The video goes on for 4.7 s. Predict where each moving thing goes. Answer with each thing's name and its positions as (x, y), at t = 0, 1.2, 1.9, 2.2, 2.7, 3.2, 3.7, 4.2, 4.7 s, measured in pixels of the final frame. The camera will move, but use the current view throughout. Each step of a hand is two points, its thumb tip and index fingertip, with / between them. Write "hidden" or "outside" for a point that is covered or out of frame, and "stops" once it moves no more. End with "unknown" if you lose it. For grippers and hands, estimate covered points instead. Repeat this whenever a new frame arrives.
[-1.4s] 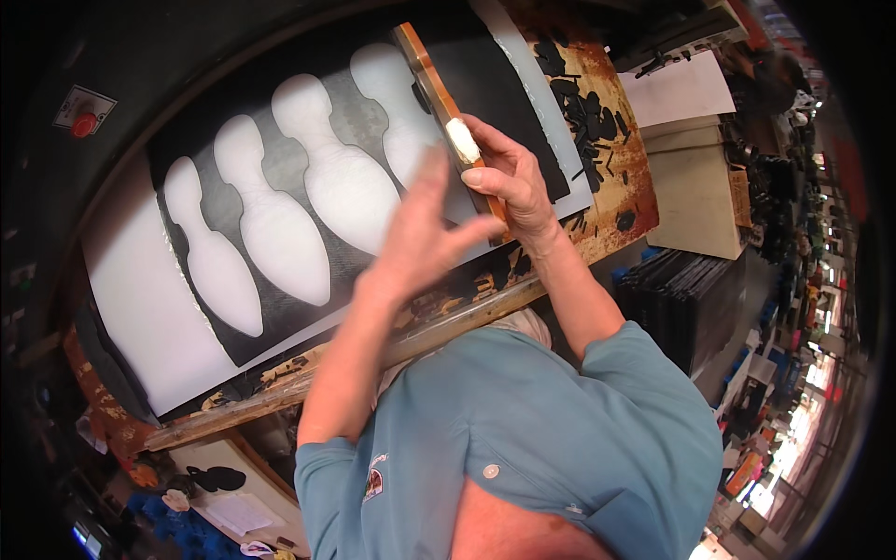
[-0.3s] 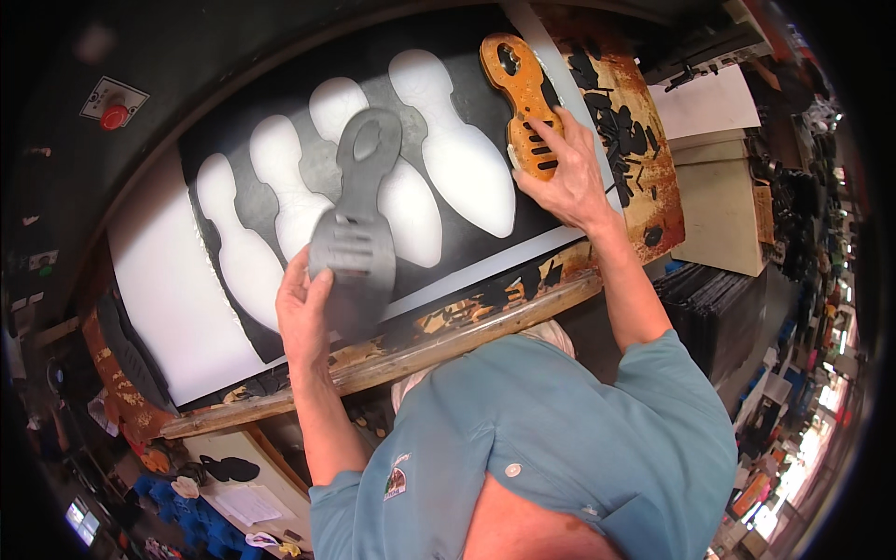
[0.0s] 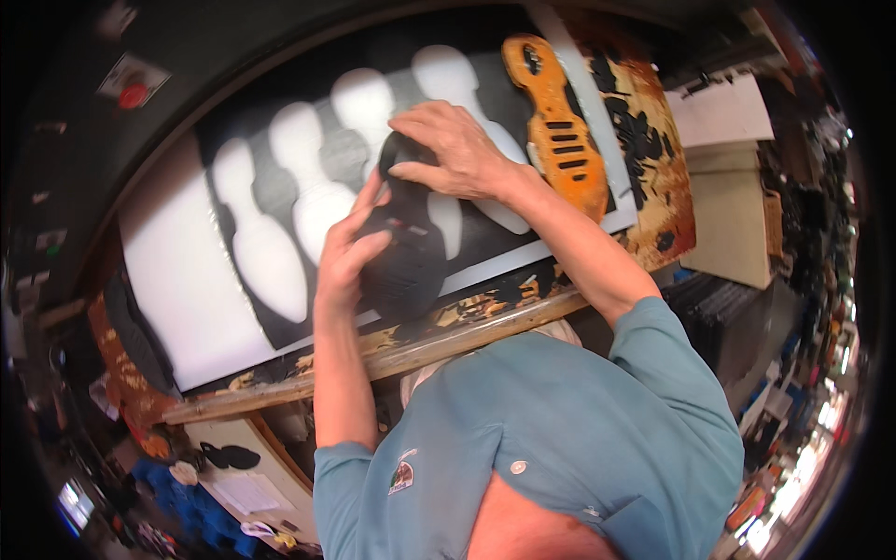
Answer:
orange sole-shaped cutting die: (560, 129) (560, 129) (560, 129) (560, 129) (557, 123) (533, 106) (537, 106) (538, 120) (573, 185)
black slotted rubber sole: (403, 235) (338, 299) (384, 313) (307, 295) (148, 337) hidden hidden hidden hidden
left hand: (384, 237)/(388, 185) (305, 306)/(325, 258) (344, 351)/(339, 349) (279, 354)/(266, 326) (136, 345)/(124, 347) (196, 254)/(183, 245) (224, 257)/(217, 242) (454, 313)/(455, 313) (452, 301)/(446, 309)
right hand: (404, 165)/(402, 123) (394, 228)/(378, 207) (424, 236)/(376, 229) (450, 154)/(430, 142) (548, 193)/(584, 130) (530, 170)/(547, 110) (540, 177)/(567, 128) (540, 177)/(566, 131) (585, 149)/(600, 152)

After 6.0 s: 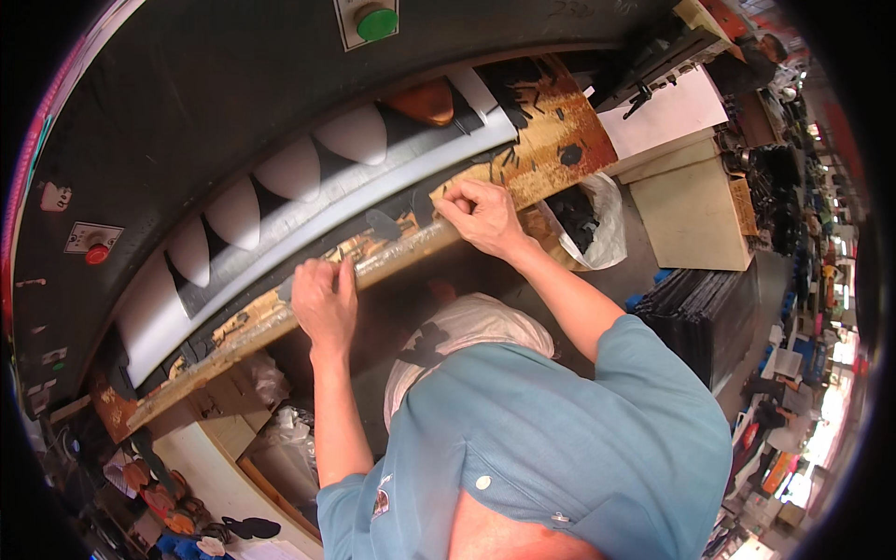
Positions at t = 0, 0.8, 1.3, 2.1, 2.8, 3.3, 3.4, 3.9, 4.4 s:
orange sole-shaped cutting die: (417, 98) (387, 60) outside (442, 63) (441, 66) (406, 76) (398, 81) (409, 79) (394, 84)
black slotted rubber sole: hidden hidden (549, 21) hidden hidden (392, 78) (384, 84) (275, 170) (282, 190)
sliding press table with white cutting board: (343, 196) (333, 223) stops
left hand: (346, 261)/(336, 276) (377, 99)/(369, 77) (370, 107)/(364, 84) (365, 102)/(362, 85) (363, 97)/(361, 83) (452, 144)/(406, 107) (423, 151)/(398, 117) (256, 233)/(250, 220) (273, 211)/(289, 170)
right hand: (439, 204)/(450, 207) (409, 112)/(418, 64) (606, 12)/(524, 4) (434, 97)/(464, 50) (432, 122)/(455, 71) (429, 108)/(411, 93) (420, 108)/(401, 96) (415, 137)/(428, 86) (299, 137)/(300, 110)

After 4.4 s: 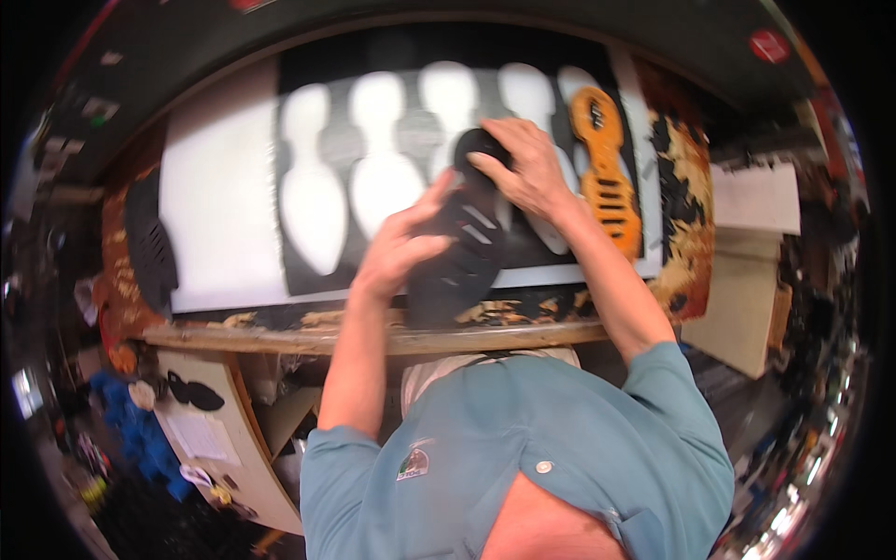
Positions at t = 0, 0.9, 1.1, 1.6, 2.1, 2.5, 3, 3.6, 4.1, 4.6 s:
orange sole-shaped cutting die: (606, 175) (606, 175) (606, 175) (601, 171) (634, 183) (659, 191) (706, 221) (567, 185) (579, 197) (579, 197)
large black rubber sheet: (417, 137) (417, 137) (417, 137) (417, 137) (485, 145) (513, 145) (506, 179) (451, 186) (446, 177) (445, 185)
black slotted rubber sole: (462, 231) (160, 232) (156, 234) (148, 245) stops
small black oval rubber scrap: hidden (557, 173) (661, 158) hidden hidden hidden hidden hidden hidden hidden
left hand: (442, 247)/(461, 195) (151, 237)/(143, 234) (141, 257)/(125, 257) (519, 271)/(522, 231) (499, 276)/(488, 248) (503, 372)/(517, 361) (464, 433)/(470, 421) (429, 381)/(445, 356) (256, 198)/(242, 194) (255, 205)/(249, 208)
right hand: (479, 159)/(487, 125) (572, 153)/(554, 154) (670, 154)/(671, 146) (580, 231)/(621, 181) (627, 213)/(633, 173) (678, 208)/(654, 177) (706, 277)/(700, 209) (560, 250)/(584, 196) (617, 200)/(632, 208) (625, 207)/(628, 230)

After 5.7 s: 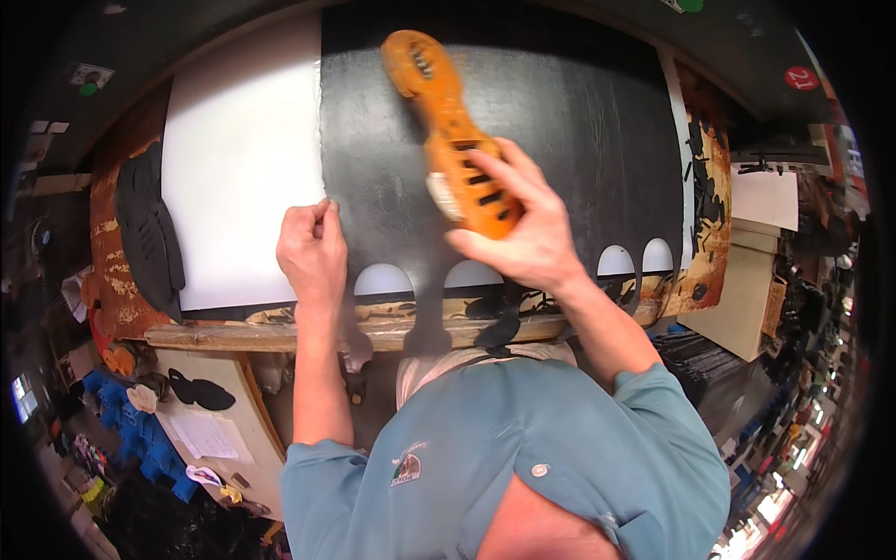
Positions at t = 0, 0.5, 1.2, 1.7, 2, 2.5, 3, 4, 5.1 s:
orange sole-shaped cutting die: (455, 143) (378, 132) (349, 169) (349, 169) (349, 169) (349, 169) (349, 169) (432, 132) (455, 144)
black slotted rubber sole: hidden hidden hidden hidden hidden hidden hidden (436, 131) (332, 222)
sliding press table with white cutting board: (413, 189) (413, 189) (429, 196) (434, 206) (433, 195) (426, 199) (410, 202) stops
left hand: (330, 206)/(325, 206) (338, 211)/(335, 205) (396, 291)/(389, 284) (415, 284)/(406, 289) (414, 268)/(403, 275) (416, 267)/(404, 273) (426, 303)/(421, 298) (454, 228)/(441, 186) (279, 260)/(314, 202)
right hand: (463, 248)/(479, 166) (379, 223)/(380, 150) (479, 171)/(496, 136) (683, 174)/(674, 176) (565, 249)/(572, 255) (568, 243)/(574, 248) (459, 212)/(478, 163) (448, 184)/(440, 121) (397, 171)/(409, 116)

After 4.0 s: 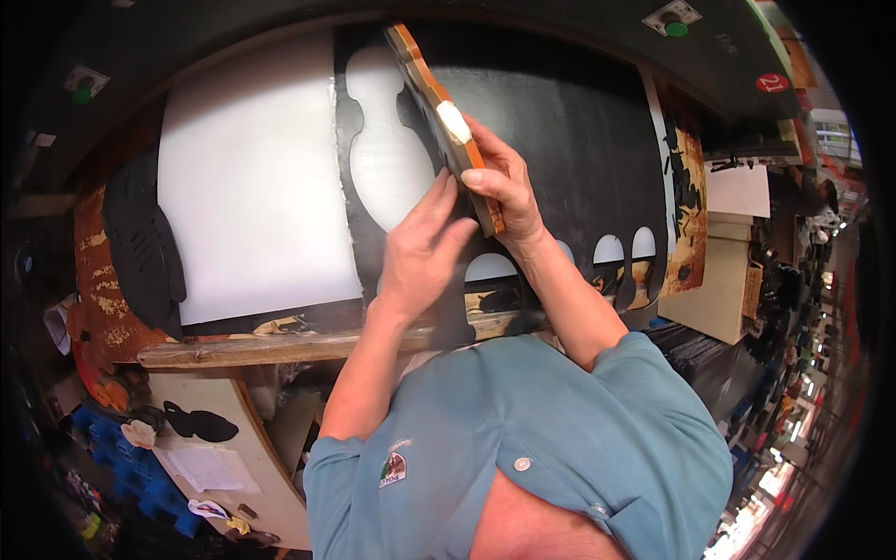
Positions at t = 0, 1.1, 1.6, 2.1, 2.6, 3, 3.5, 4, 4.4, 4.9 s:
orange sole-shaped cutting die: (448, 129) (475, 140) (475, 140) (475, 140) (480, 152) (464, 139) (455, 139) (408, 151) stops
black slotted rubber sole: (431, 133) (326, 227) (379, 221) (226, 235) (136, 256) stops
small black oval rubber scrap: hidden hidden (337, 134) (516, 96) hidden hidden hidden hidden hidden hidden
sliding press table with white cutting board: (399, 203) (399, 203) (399, 203) (399, 203) (399, 203) (399, 203) (399, 203) (422, 213) (434, 212) (435, 210)
left hand: (467, 223)/(452, 182) (292, 260)/(321, 201) (349, 170)/(349, 140) (208, 213)/(210, 194) (240, 169)/(220, 146) (381, 178)/(365, 141) (375, 215)/(373, 201) (425, 291)/(418, 300) (409, 274)/(397, 287) (399, 264)/(385, 273)
right hand: (468, 178)/(448, 120) (411, 168)/(420, 114) (347, 158)/(347, 119) (534, 87)/(512, 95) (503, 224)/(531, 155) (463, 216)/(484, 151) (464, 232)/(498, 159) (628, 183)/(630, 173) (610, 240)/(607, 240) (559, 248)/(565, 247)

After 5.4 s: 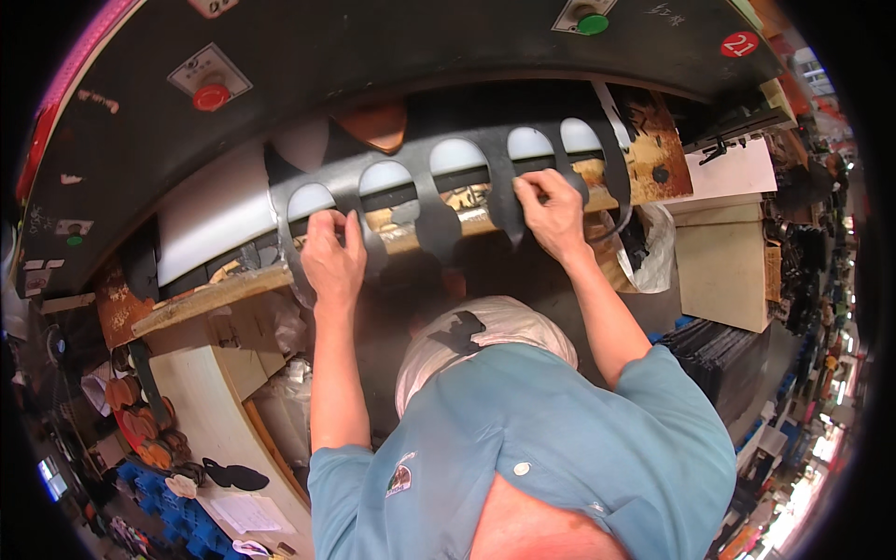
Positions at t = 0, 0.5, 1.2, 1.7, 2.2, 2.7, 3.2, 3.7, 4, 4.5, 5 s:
orange sole-shaped cutting die: (372, 123) (377, 100) (419, 79) (412, 73) (448, 61) (434, 47) (434, 47) (434, 47) (447, 69) (448, 98) (448, 98)
black slotted rubber sole: hidden hidden (400, 76) (404, 100) (307, 132) (324, 144) (319, 128) (139, 236) (141, 233) stops
left hand: (349, 213)/(337, 220) (332, 126)/(329, 105) (444, 134)/(428, 104) (395, 137)/(398, 130) (266, 169)/(270, 166) (305, 154)/(325, 137) (278, 160)/(291, 137) (126, 223)/(119, 220) (136, 211)/(125, 212) (166, 172)/(159, 168) (406, 231)/(405, 227)
right hand: (516, 179)/(519, 179) (362, 147)/(378, 89) (420, 94)/(418, 73) (421, 84)/(416, 70) (461, 97)/(460, 70) (369, 92)/(383, 63) (381, 48)/(375, 64) (484, 111)/(515, 77) (451, 144)/(467, 91) (506, 102)/(512, 81) (550, 105)/(555, 100)

